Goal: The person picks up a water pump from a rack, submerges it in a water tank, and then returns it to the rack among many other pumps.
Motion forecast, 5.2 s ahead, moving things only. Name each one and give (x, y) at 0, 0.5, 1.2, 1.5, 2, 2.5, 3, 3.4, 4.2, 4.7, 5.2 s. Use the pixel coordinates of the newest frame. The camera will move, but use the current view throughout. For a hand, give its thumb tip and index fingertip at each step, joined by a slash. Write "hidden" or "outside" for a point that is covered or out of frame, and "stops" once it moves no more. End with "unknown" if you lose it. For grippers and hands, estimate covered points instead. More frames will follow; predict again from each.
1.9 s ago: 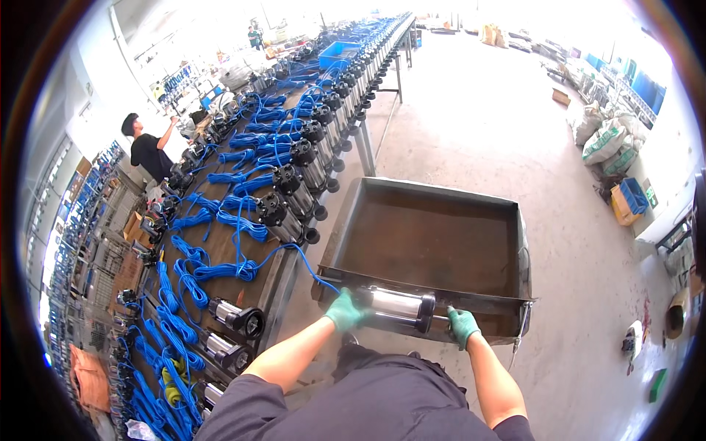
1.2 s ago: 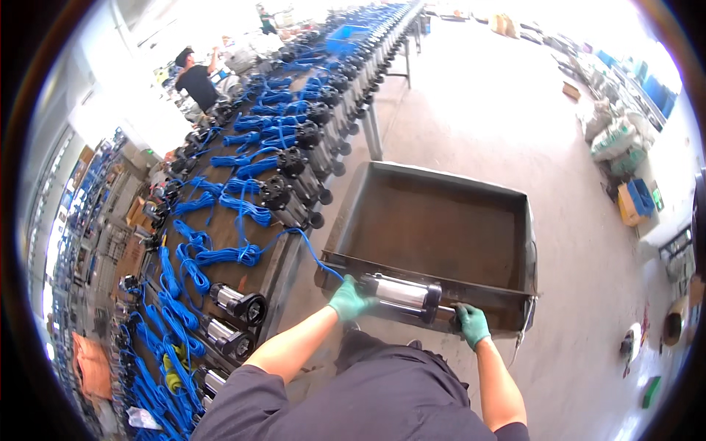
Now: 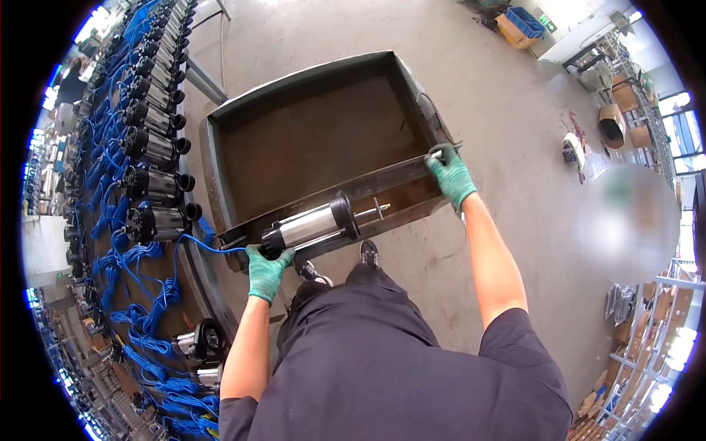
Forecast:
metal air chuck with hose: (448, 174) (406, 227) (406, 232) (423, 214) (466, 182) (456, 174) stops
long metal T-handle air fitting: (233, 241) (233, 241) (233, 241) (233, 241) (233, 241) (233, 241) (236, 244) (222, 251) (248, 255) stops
left hand: (291, 251)/(267, 245) (289, 246)/(264, 244) (289, 247)/(265, 245) (288, 247)/(264, 245) (295, 244)/(268, 240) (224, 252)/(223, 237) (232, 251)/(233, 242) (225, 245)/(225, 245) (247, 247)/(254, 255) (256, 252)/(255, 241) (260, 253)/(258, 238)
right hand: (426, 158)/(430, 153) (394, 195)/(389, 200) (391, 194)/(387, 202) (412, 192)/(409, 188) (453, 154)/(461, 153) (338, 182)/(341, 170) (324, 189)/(328, 185) stops

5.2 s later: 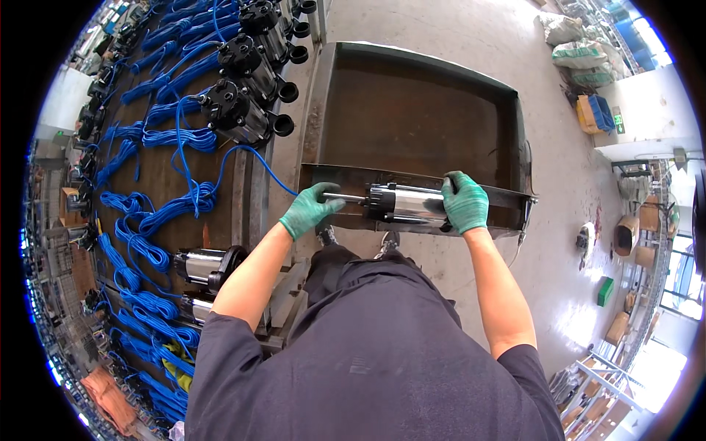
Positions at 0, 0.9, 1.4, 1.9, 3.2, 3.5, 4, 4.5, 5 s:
steel and black water pump with blue cable: (416, 205) (415, 204) (414, 203) (415, 203) (414, 204) (415, 204) (428, 205) stops
metal air chuck with hose: (527, 217) (527, 217) (527, 217) (527, 217) (527, 217) (527, 217) (527, 217) (518, 214) (409, 216)
left hand: (340, 202)/(339, 186) (331, 199)/(332, 196) (335, 209)/(320, 203) (329, 203)/(325, 189) (330, 206)/(322, 201) (332, 206)/(328, 193) (318, 200)/(314, 184) (327, 204)/(319, 181) (397, 181)/(404, 177)
right hand: (447, 179)/(449, 178) (444, 179)/(446, 180) (441, 182)/(444, 182) (441, 181)/(444, 183) (444, 179)/(444, 179) (442, 182)/(444, 180) (454, 177)/(454, 175) (509, 220)/(503, 220) (387, 238)/(388, 220)

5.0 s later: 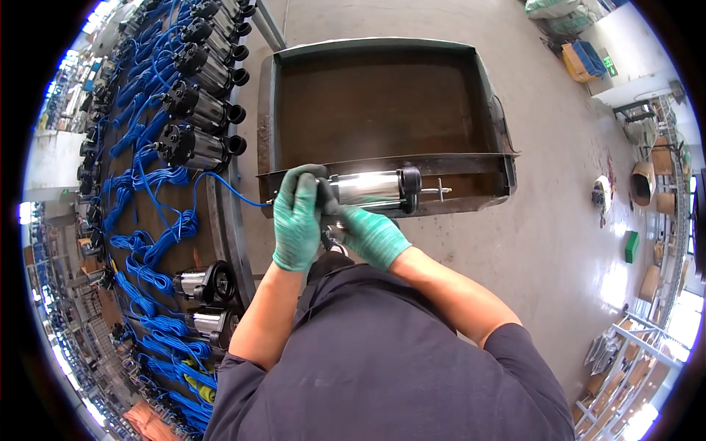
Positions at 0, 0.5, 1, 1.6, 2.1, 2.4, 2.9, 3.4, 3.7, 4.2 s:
steel and black water pump with blue cable: (368, 189) (365, 193) (366, 191) (364, 190) (372, 187) (372, 187) (372, 187) (361, 191) (368, 167) (384, 115)
metal air chuck with hose: (328, 207) (268, 234) (272, 230) (275, 232) (355, 190) (505, 184) (512, 179) (519, 184) stops
long metal T-handle air fitting: (286, 201) (283, 200) (283, 200) (283, 200) (283, 200) (283, 200) (283, 200) (286, 200) (304, 182) (325, 120)
left hand: (308, 176)/(320, 169) (256, 191)/(263, 201) (270, 189)/(275, 201) (268, 190)/(275, 200) (319, 137)/(336, 135) (298, 183)/(297, 174) (242, 214)/(238, 206) (248, 222)/(245, 219) (225, 207)/(217, 208) (306, 149)/(296, 153)
right hand: (332, 232)/(331, 214) (386, 166)/(390, 161) (393, 163)/(393, 162) (391, 164)/(393, 163) (361, 229)/(364, 212) (503, 210)/(509, 201) (511, 196)/(520, 188) (407, 182)/(408, 171) (435, 143)/(433, 138) (425, 101)/(430, 95)

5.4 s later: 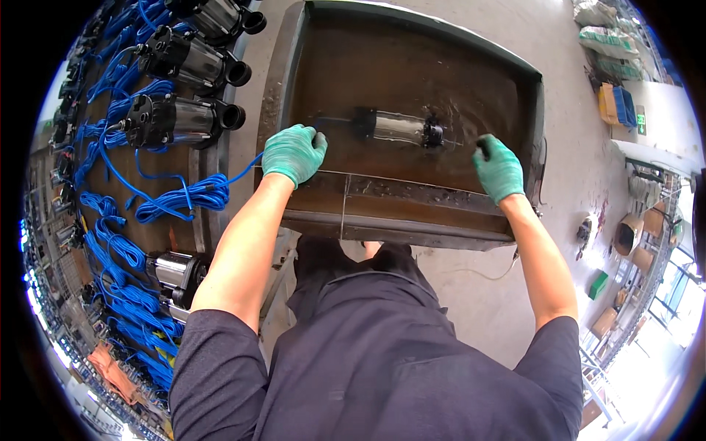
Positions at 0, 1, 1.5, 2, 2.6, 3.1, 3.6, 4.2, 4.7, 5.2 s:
left hand: (319, 135)/(308, 143) (313, 132)/(301, 141) (313, 132)/(302, 140) (313, 132)/(302, 140) (313, 132)/(301, 141) (313, 132)/(301, 141) (313, 132)/(301, 141) (313, 132)/(301, 141) (313, 133)/(301, 143) (352, 127)/(350, 120)
right hand: (478, 148)/(480, 140) (505, 158)/(506, 164) stops

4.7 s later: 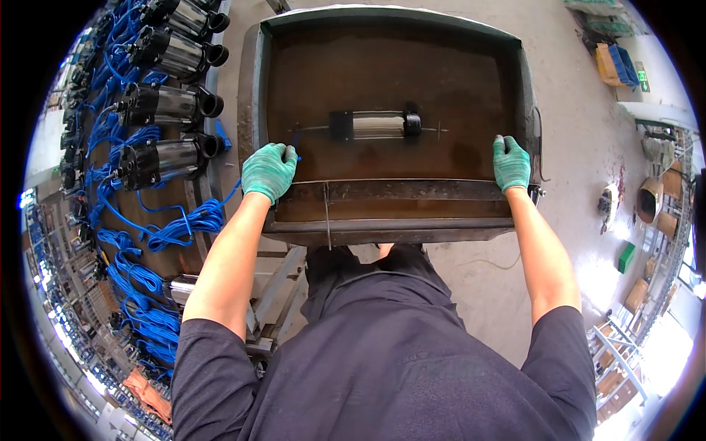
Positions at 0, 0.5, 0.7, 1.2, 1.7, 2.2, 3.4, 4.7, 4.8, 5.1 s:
steel and black water pump with blue cable: (376, 123) (376, 123) (376, 123) (384, 124) (366, 131) (363, 133) (337, 131) (333, 134) (332, 135) (346, 129)
cross-shaped metal air fitting: (436, 130) (436, 130) (436, 130) (431, 131) (418, 147) (411, 147) hidden hidden hidden hidden
left hand: (291, 147)/(283, 158) (326, 134)/(323, 127) (381, 120)/(376, 116) (402, 116)/(390, 115) (381, 131)/(369, 124) (370, 136)/(360, 130) (347, 139)/(340, 137) (356, 109)/(349, 112) (357, 109)/(348, 111) (359, 129)/(350, 126)

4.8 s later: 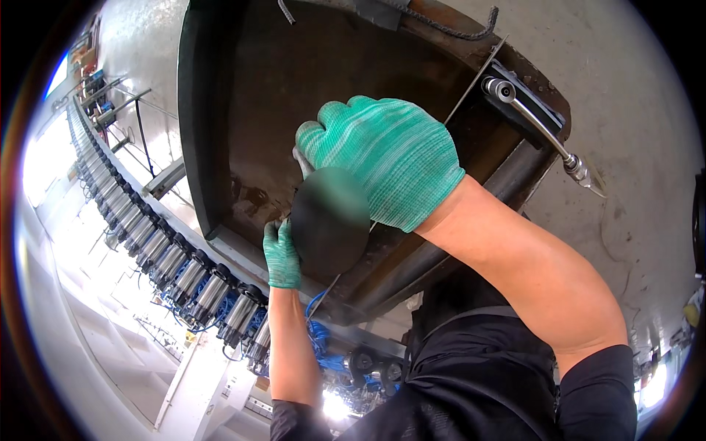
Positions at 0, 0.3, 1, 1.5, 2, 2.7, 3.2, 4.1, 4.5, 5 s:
steel and black water pump with blue cable: (314, 226) (313, 213) (318, 217) (283, 287) (293, 355) (364, 306) (360, 321) (371, 299) stops
long metal T-handle air fitting: hidden hidden hidden hidden (286, 381) (337, 337) (348, 305) (353, 296) (352, 298) (350, 305)
cross-shaped metal air fitting: hidden hidden (347, 202) (301, 269) (315, 340) (429, 251) hidden hidden hidden hidden
left hand: (286, 219)/(287, 225) (303, 230)/(297, 239) (312, 238)/(306, 245) (272, 312)/(270, 322) (301, 367)/(301, 379) (396, 334)/(381, 326) (338, 313)/(339, 302) (336, 299)/(350, 291) (337, 302)/(350, 295) (343, 312)/(342, 301)
right hand: (326, 149)/(337, 147) (330, 149)/(340, 146) (322, 143)/(340, 138) (290, 247)/(299, 220) (317, 311)/(325, 294) (425, 246)/(427, 243) (353, 318)/(344, 300) (365, 298)/(359, 288) stops

